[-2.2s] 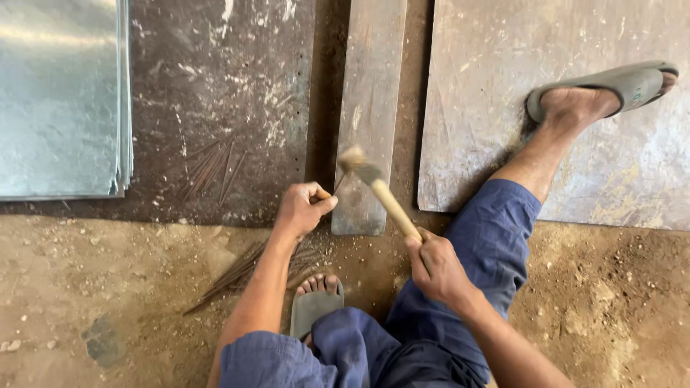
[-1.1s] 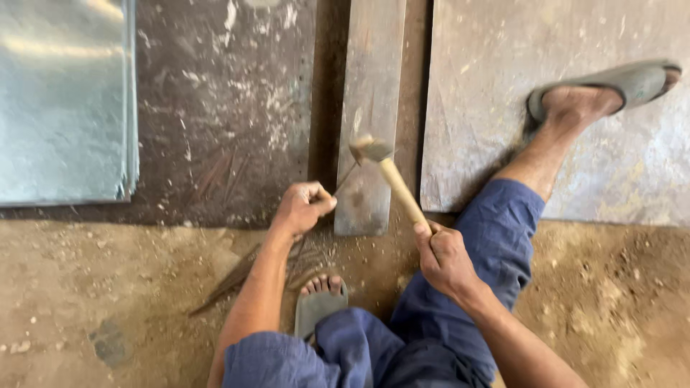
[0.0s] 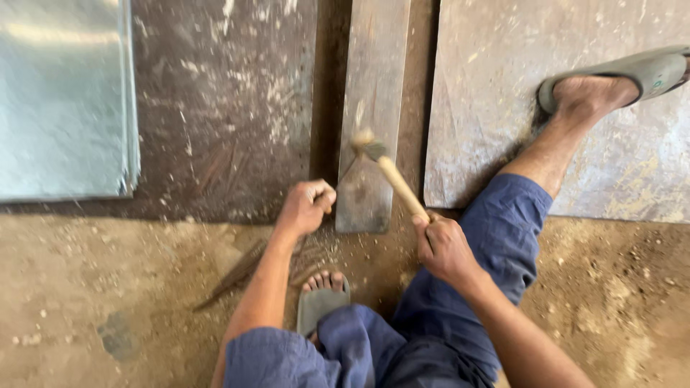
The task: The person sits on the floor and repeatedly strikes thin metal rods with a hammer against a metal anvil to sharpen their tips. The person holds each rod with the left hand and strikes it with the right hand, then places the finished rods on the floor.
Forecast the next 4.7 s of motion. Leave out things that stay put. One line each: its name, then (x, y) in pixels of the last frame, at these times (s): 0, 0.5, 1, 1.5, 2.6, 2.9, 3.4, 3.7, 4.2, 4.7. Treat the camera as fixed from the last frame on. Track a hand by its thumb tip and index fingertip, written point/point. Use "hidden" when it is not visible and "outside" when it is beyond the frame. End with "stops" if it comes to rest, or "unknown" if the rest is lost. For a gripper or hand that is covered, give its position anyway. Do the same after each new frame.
wooden-handled hammer: (397, 181) (403, 197) (393, 185) (393, 200) (394, 223) (394, 231) (422, 231) (431, 222) (424, 209) (414, 232)
thin rusty metal rod: (346, 174) (344, 177) (344, 179) (344, 193) (353, 195) (358, 195) (365, 207) (369, 205) (369, 201) (368, 217)
left hand: (332, 193)/(330, 196) (329, 194)/(328, 200) (329, 203)/(326, 209) (327, 217)/(325, 217) (343, 218)/(340, 221) (349, 220)/(344, 222) (355, 222)/(349, 223) (355, 226)/(349, 227) (357, 231)/(349, 232) (361, 235)/(354, 236)
right hand: (416, 214)/(420, 224) (415, 231)/(416, 250) (412, 229)/(423, 255) (410, 235)/(424, 260) (414, 266)/(429, 288) (419, 275)/(433, 293) (437, 267)/(441, 283) (445, 254)/(448, 275) (442, 250)/(449, 273) (440, 272)/(452, 291)

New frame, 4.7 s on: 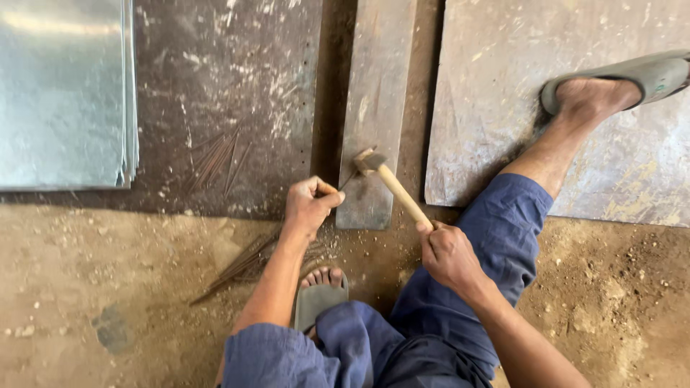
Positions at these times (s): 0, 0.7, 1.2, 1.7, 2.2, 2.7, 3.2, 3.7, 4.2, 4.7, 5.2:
wooden-handled hammer: (396, 189) (397, 181) (396, 171) (398, 168) (383, 151) (374, 156) (355, 172) (368, 190) (369, 180) (370, 178) (375, 194)
thin rusty metal rod: (350, 177) (346, 178) (341, 177) (341, 167) (331, 165) (327, 165) (322, 171) (163, 157) (151, 154) stops
thin rusty metal rod: hidden hidden hidden hidden hidden hidden hidden hidden hidden (199, 225) (331, 142)
left hand: (343, 196)/(336, 196) (332, 205)/(326, 205) (327, 202)/(322, 202) (318, 191)/(315, 193) (311, 189)/(311, 190) (305, 183)/(307, 187) (293, 178)/(295, 182) (167, 193)/(159, 181) (202, 258)/(194, 254) (209, 242)/(198, 227) (326, 163)/(324, 150)
right hand: (421, 227)/(434, 249) (420, 221)/(432, 245) (415, 212)/(428, 240) (410, 201)/(417, 228) (402, 197)/(411, 223) (395, 202)/(408, 228) (374, 211)/(392, 233) (378, 225)/(387, 249) (378, 214)/(385, 232) (380, 216)/(384, 233) (389, 230)/(395, 251)

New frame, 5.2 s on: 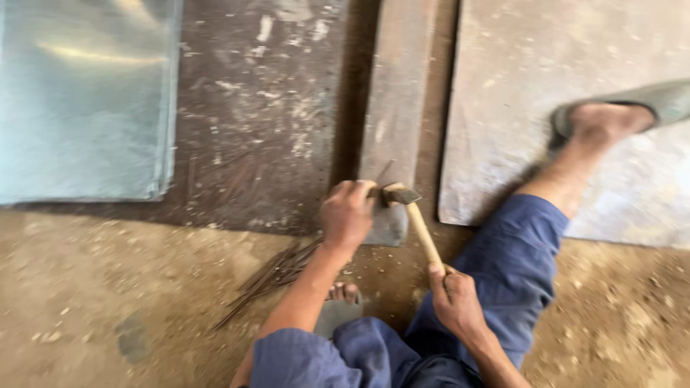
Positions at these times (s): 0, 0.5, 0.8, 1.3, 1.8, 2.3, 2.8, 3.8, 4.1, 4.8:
wooden-handled hammer: (419, 228) (424, 220) (438, 209) (428, 205) (408, 226) (440, 216) (434, 208) (448, 203) (440, 206) (440, 214)
thin rusty metal rod: (379, 178) (372, 190) (377, 193) (378, 194) (378, 194) (379, 202) (380, 202) (382, 207) (383, 203) (380, 208)
left hand: (373, 197)/(373, 185) (355, 208)/(351, 205) (356, 210)/(354, 204) (361, 211)/(359, 206) (361, 212)/(360, 207) (358, 219)/(358, 212) (357, 220)/(358, 213) (360, 224)/(361, 222) (360, 222)/(361, 223) (356, 223)/(359, 214)
right hand: (435, 265)/(440, 286) (440, 253)/(443, 278) (449, 247)/(446, 266) (449, 249)/(453, 272) (438, 263)/(448, 285) (459, 249)/(457, 263) (455, 252)/(461, 277) (466, 248)/(466, 272) (460, 250)/(468, 278) (456, 253)/(467, 279)

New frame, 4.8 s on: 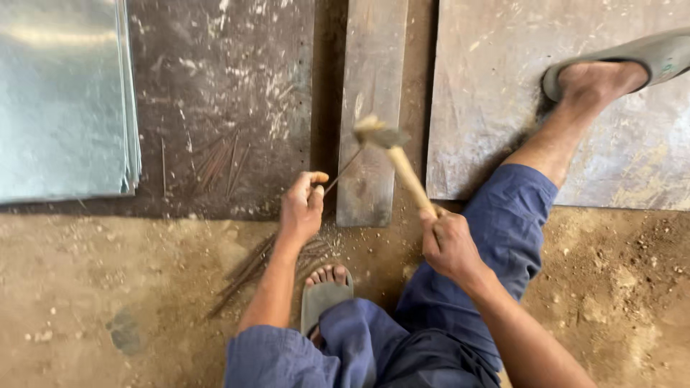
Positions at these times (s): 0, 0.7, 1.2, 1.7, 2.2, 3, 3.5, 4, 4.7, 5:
wooden-handled hammer: (404, 170) (405, 168) (413, 173) (393, 200) (401, 209) (409, 232) (409, 232) (413, 249) (415, 187) (407, 200)
thin rusty metal rod: (344, 169) (352, 170) (355, 168) (355, 172) (340, 186) (361, 226) (392, 258) (363, 181) (361, 181) (357, 187)
left hand: (319, 188)/(323, 178) (333, 183)/(331, 182) (336, 185)/(334, 185) (339, 187)/(337, 185) (333, 196)/(333, 196) (368, 238)/(369, 220) (375, 273)/(377, 268) (347, 206)/(345, 204) stops
right hand: (422, 210)/(435, 237) (427, 205)/(441, 237) (430, 211)/(441, 238) (416, 234)/(430, 252) (425, 244)/(427, 273) (390, 254)/(389, 253) (424, 244)/(427, 246) (415, 273)/(420, 297) (434, 231)/(447, 255) (429, 243)/(440, 263)

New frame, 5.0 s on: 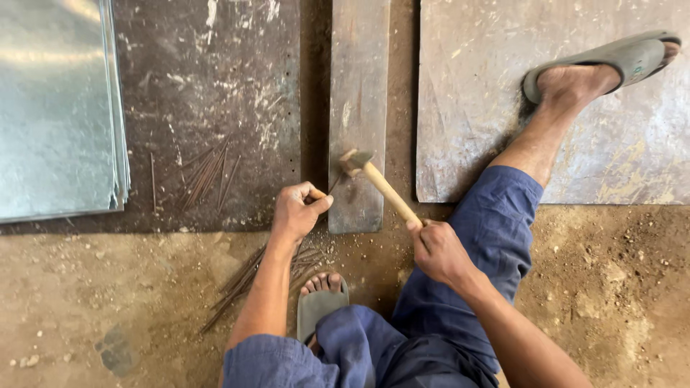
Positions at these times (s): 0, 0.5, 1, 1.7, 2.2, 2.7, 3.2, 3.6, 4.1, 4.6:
wooden-handled hammer: (385, 190) (390, 196) (392, 175) (399, 184) (391, 174) (407, 182) (394, 174) (400, 178) (389, 175) (387, 185)
right hand: (409, 232)/(421, 252) (412, 224)/(421, 244) (417, 218)/(427, 244) (419, 230)/(424, 249) (415, 219)/(432, 243) (425, 217)/(429, 240) (418, 215)/(428, 242) (421, 215)/(429, 243) (413, 218)/(425, 243) (412, 221)/(427, 247)

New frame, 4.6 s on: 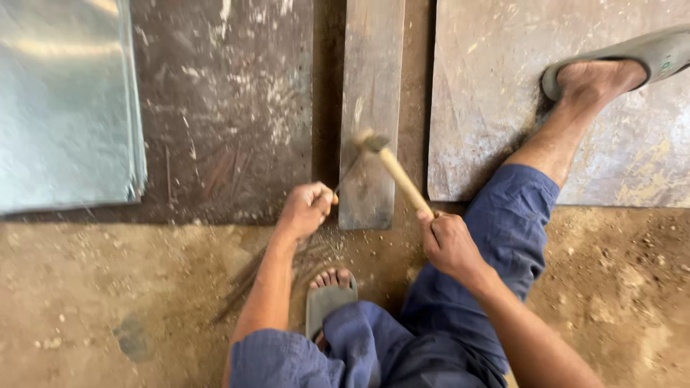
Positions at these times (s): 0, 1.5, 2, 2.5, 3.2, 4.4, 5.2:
wooden-handled hammer: (397, 172) (399, 190) (400, 190) (403, 192) (400, 188) (402, 171) (420, 177)
thin rusty metal rod: (169, 177) (151, 163) hidden hidden hidden hidden hidden
thin rusty metal rod: hidden hidden hidden hidden hidden (303, 157) (356, 160)
left hand: (330, 195)/(334, 201) (205, 158)/(144, 140) (236, 163)/(200, 137) (215, 189)/(183, 178) (249, 258)/(244, 255) (308, 173)/(309, 166) (344, 182)/(339, 181)
right hand: (423, 209)/(437, 237) (413, 226)/(418, 248) (409, 224)/(414, 247) (413, 228)/(417, 245) (379, 204)/(371, 213) (372, 202)/(375, 215) (435, 224)/(432, 236)

